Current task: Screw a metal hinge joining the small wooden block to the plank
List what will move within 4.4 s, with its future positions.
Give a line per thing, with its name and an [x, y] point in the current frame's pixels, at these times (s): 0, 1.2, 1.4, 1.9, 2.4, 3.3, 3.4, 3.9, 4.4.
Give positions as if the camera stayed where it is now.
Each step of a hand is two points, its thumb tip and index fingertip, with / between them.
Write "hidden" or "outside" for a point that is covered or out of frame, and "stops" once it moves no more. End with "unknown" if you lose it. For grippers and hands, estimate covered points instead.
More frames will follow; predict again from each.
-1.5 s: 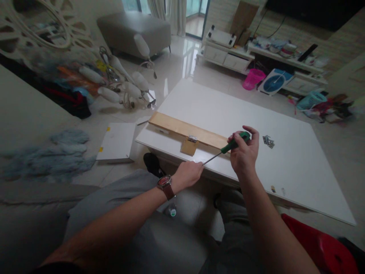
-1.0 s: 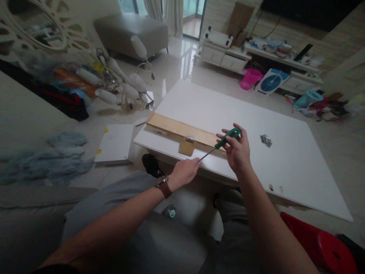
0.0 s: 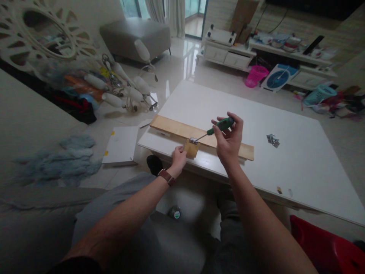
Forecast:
green-handled screwdriver: [216, 129] [201, 126] [200, 126] [196, 127] [195, 126] stops
left hand: [187, 151]/[184, 146] [187, 152]/[187, 149] [189, 154]/[188, 150] [189, 150]/[190, 149] stops
right hand: [213, 127]/[226, 115] [197, 130]/[201, 115] [195, 130]/[199, 115] [194, 129]/[199, 115] [198, 130]/[198, 111] [200, 124]/[199, 107] [200, 124]/[197, 107] [199, 125]/[200, 113] [200, 124]/[200, 112]

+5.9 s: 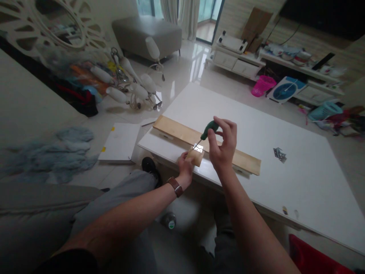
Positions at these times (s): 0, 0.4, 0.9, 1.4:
left hand: [194, 157]/[192, 153] [194, 158]/[192, 153] [192, 156]/[192, 153] [180, 140]/[182, 144]
right hand: [210, 132]/[211, 119] [213, 132]/[211, 119] [214, 132]/[212, 119] [205, 131]/[205, 124]

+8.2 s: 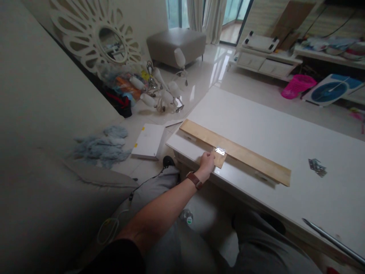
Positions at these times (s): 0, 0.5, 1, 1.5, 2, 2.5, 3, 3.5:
green-handled screwdriver: hidden hidden [240, 143] [234, 142] [234, 142] [233, 142] [230, 139] [229, 138]

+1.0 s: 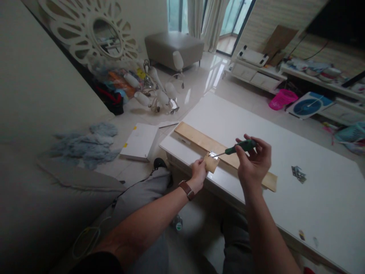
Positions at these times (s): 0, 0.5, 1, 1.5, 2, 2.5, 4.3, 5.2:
green-handled screwdriver: [234, 149] [229, 148] [229, 148] [228, 148] [225, 145] stops
right hand: [235, 148]/[251, 140] [228, 148]/[241, 140] [228, 149]/[240, 141] [226, 149]/[239, 140] [225, 147]/[233, 134] [228, 146]/[231, 134] [231, 143]/[232, 136] [233, 142]/[232, 135]

